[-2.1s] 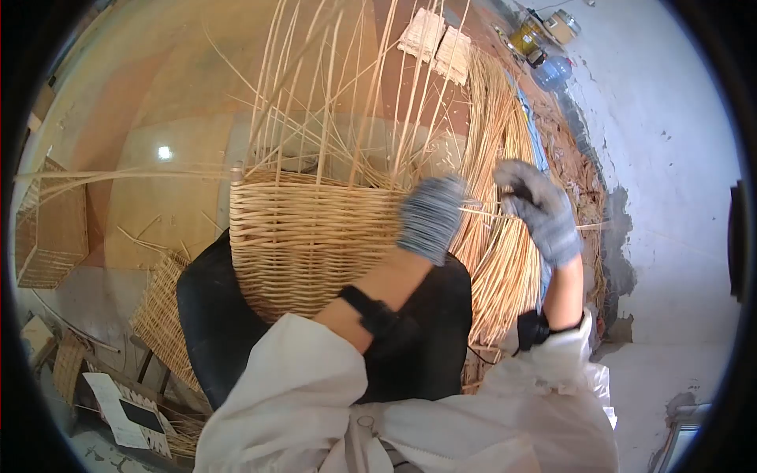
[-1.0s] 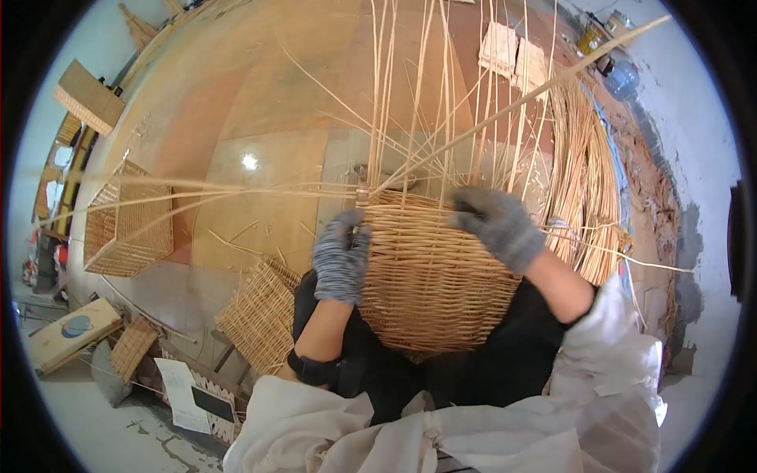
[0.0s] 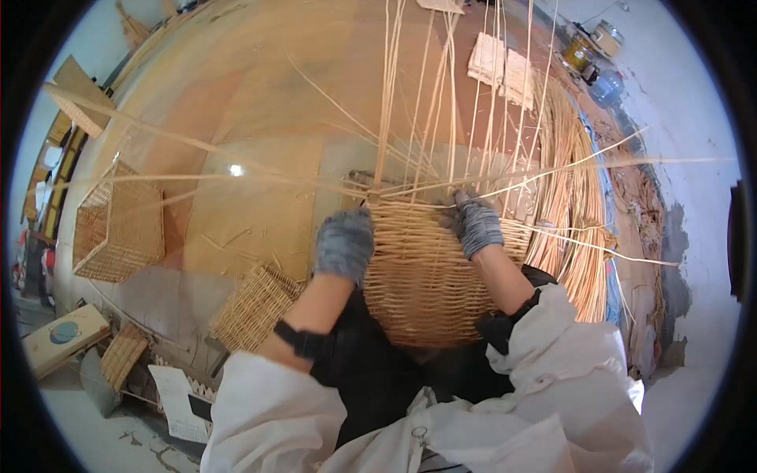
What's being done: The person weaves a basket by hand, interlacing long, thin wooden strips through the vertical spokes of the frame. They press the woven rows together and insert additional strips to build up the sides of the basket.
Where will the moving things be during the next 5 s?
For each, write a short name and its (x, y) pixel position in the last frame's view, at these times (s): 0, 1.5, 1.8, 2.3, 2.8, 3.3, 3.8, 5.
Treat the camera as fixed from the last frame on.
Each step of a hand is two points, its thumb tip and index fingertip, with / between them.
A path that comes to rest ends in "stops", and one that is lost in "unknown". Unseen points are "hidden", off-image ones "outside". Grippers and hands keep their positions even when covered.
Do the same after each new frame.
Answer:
partly woven wicker basket: (431, 267) (455, 267) (451, 271) (444, 273) (432, 271) (442, 265) stops
left hand: (378, 233)/(370, 216) (458, 232)/(444, 215) (383, 243)/(361, 244) (409, 203)/(384, 180) (395, 198)/(383, 183) (409, 176)/(400, 177) (511, 271)/(497, 225) (399, 203)/(378, 187)
right hand: (460, 195)/(453, 197) (558, 248)/(552, 250) (510, 237)/(520, 245) (458, 217)/(468, 213) (449, 187)/(442, 194) (445, 113)/(454, 106) (526, 186)/(519, 184) (427, 180)/(431, 166)

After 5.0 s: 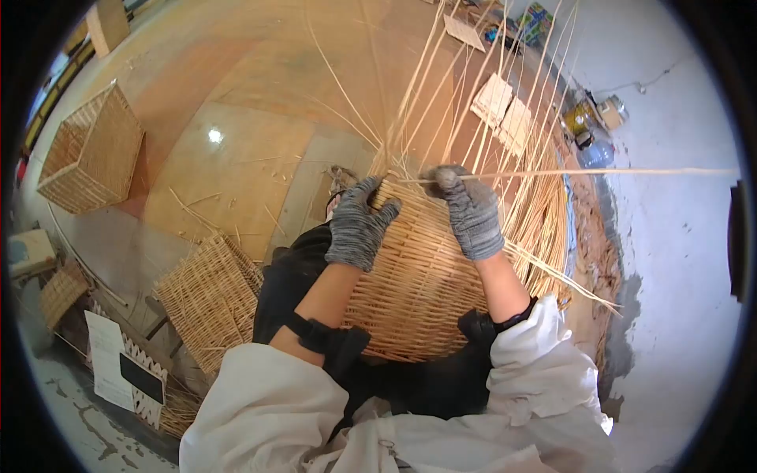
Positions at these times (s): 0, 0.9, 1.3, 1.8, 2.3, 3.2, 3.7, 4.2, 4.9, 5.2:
partly woven wicker basket: (416, 274) (423, 271) (424, 277) (424, 275) (439, 277) (432, 278) (422, 272) (428, 267) (422, 268) (417, 259)
left hand: (394, 204)/(376, 183) (402, 214)/(392, 176) (459, 237)/(445, 196) (497, 256)/(490, 221) (399, 200)/(383, 183) (435, 212)/(421, 187) (467, 206)/(463, 175) (510, 253)/(507, 222) (516, 267)/(505, 242) (512, 253)/(513, 231)
right hand: (437, 187)/(440, 176) (481, 211)/(482, 217) (487, 143)/(491, 135) (518, 196)/(529, 180) (507, 234)/(504, 229) (447, 135)/(461, 117) (492, 161)/(503, 147) (533, 226)/(532, 221) (526, 255)/(544, 253) (522, 255)/(520, 246)

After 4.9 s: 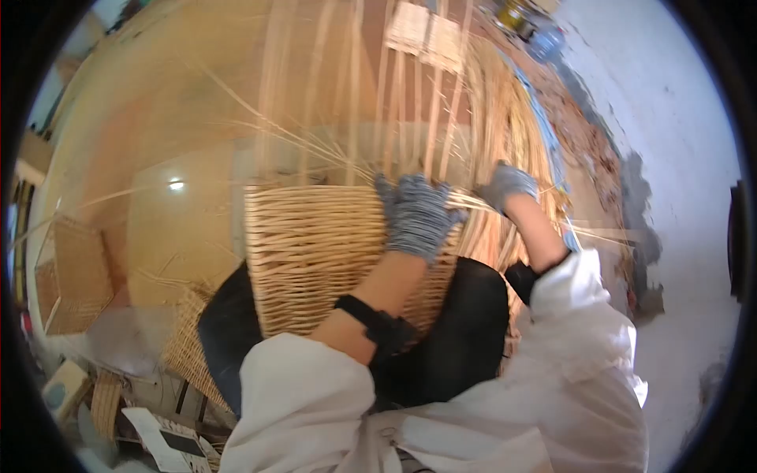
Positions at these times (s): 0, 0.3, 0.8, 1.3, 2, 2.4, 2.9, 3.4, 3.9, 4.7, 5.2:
partly woven wicker basket: (345, 260) (339, 251) (337, 264) (349, 255) (341, 279) (325, 281) (345, 280) (346, 267) (337, 268) (332, 274) (337, 277)
left hand: (461, 214)/(440, 187) (446, 200)/(440, 171) (446, 211)/(432, 170) (454, 215)/(437, 180) (271, 203)/(249, 184) (273, 207)/(252, 188) (301, 209)/(289, 179) (360, 199)/(331, 173) (413, 209)/(403, 175) (299, 204)/(268, 174) (373, 207)/(347, 167)
right hand: (479, 188)/(504, 176) (481, 185)/(476, 176) (478, 177)/(475, 172) (466, 189)/(451, 176) (339, 142)/(332, 128) (278, 124)/(284, 118) (382, 161)/(371, 162) (430, 148)/(432, 139) (494, 187)/(493, 173) (344, 162)/(341, 149) (416, 152)/(415, 142)

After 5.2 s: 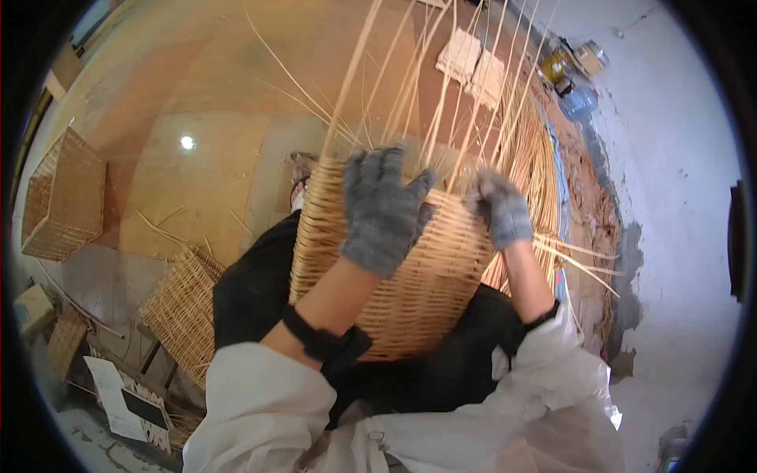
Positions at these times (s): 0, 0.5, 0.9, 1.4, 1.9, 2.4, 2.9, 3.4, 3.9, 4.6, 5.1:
partly woven wicker basket: (388, 270) (406, 264) (410, 260) (378, 250) (474, 272) (407, 326) (410, 313) (394, 304) (380, 290) (379, 283) (414, 269)
left hand: (439, 213)/(425, 170) (458, 219)/(437, 185) (488, 225)/(494, 198) (489, 233)/(484, 206) (620, 93)/outside (351, 250)/(327, 193) (359, 221)/(339, 181) (343, 217)/(322, 165) (326, 196)/(316, 149) (397, 194)/(366, 137) (475, 202)/(436, 154)
right hand: (474, 175)/(473, 166) (503, 181)/(505, 163) (518, 200)/(514, 191) (524, 217)/(539, 201) (576, 234)/(556, 217) (459, 355)/(479, 338) (456, 121)/(445, 121) (372, 137)/(384, 95) (436, 153)/(442, 157) (395, 83)/(392, 67) (457, 112)/(458, 91)

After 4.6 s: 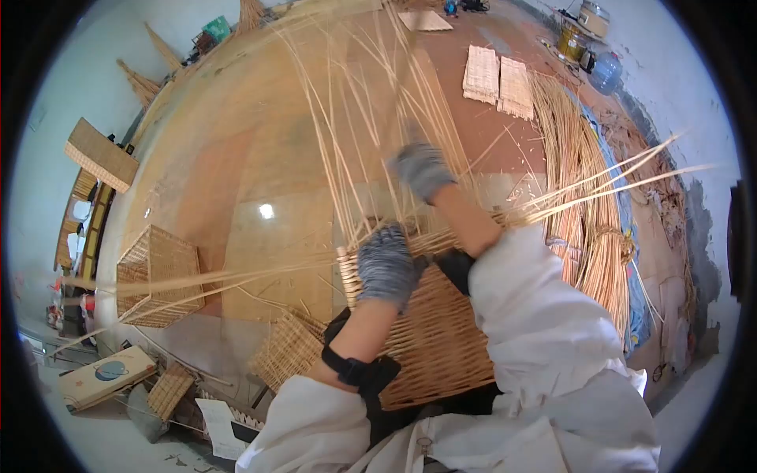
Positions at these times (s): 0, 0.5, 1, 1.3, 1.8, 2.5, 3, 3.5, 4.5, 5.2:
partly woven wicker basket: (420, 325) (445, 311) (445, 318) (435, 324) (444, 313) (431, 314) (433, 310) (440, 308) (461, 299) (452, 331)
left hand: (423, 258)/(391, 221) (485, 249)/(449, 217) (513, 263)/(488, 223) (487, 276)/(465, 240) (365, 263)/(351, 254) (404, 259)/(379, 241) (451, 249)/(424, 223) (509, 248)/(482, 221) (490, 191)/(486, 183) (393, 294)/(373, 274)
right hand: (402, 169)/(396, 155) (462, 170)/(459, 148) (517, 216)/(525, 216) (506, 247)/(517, 236) (328, 277)/(344, 273) (370, 168)/(370, 147) (425, 170)/(426, 156) (521, 204)/(515, 206) (489, 233)/(496, 217) (509, 260)/(541, 221)

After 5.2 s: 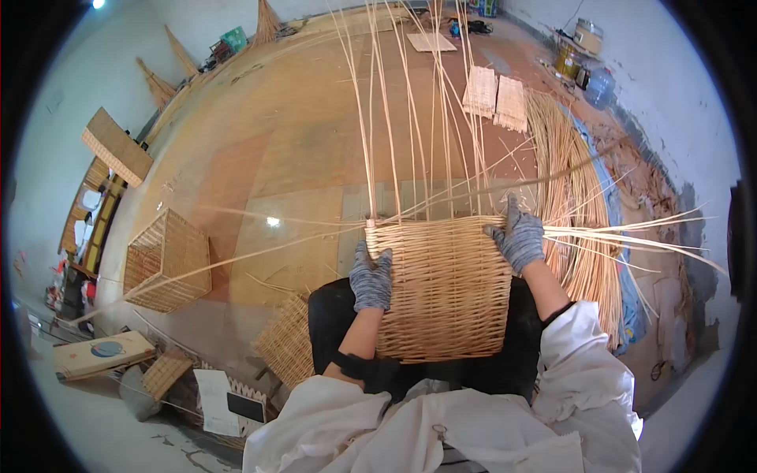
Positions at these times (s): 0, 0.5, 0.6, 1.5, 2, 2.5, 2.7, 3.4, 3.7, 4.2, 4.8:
partly woven wicker basket: (440, 289) (431, 270) (429, 270) (429, 260) (433, 259) (431, 264) (430, 265) (424, 264) (416, 265) (415, 264) (428, 260)
left hand: (389, 251)/(373, 237) (386, 232)/(369, 214) (387, 229)/(370, 211) (387, 223)/(371, 209) (432, 213)/(416, 192) (474, 215)/(457, 190) (477, 214)/(457, 197) (375, 207)/(373, 204) (385, 211)/(378, 202) (410, 207)/(392, 195) (459, 200)/(439, 182)
right hand: (489, 229)/(515, 196) (429, 185)/(432, 170) (403, 197)/(399, 189) (449, 197)/(447, 197) (444, 169)/(440, 170) (473, 156)/(471, 151) (481, 164)/(482, 142) (345, 204)/(346, 194) (420, 190)/(419, 195) (402, 147)/(405, 138) (480, 175)/(482, 158)

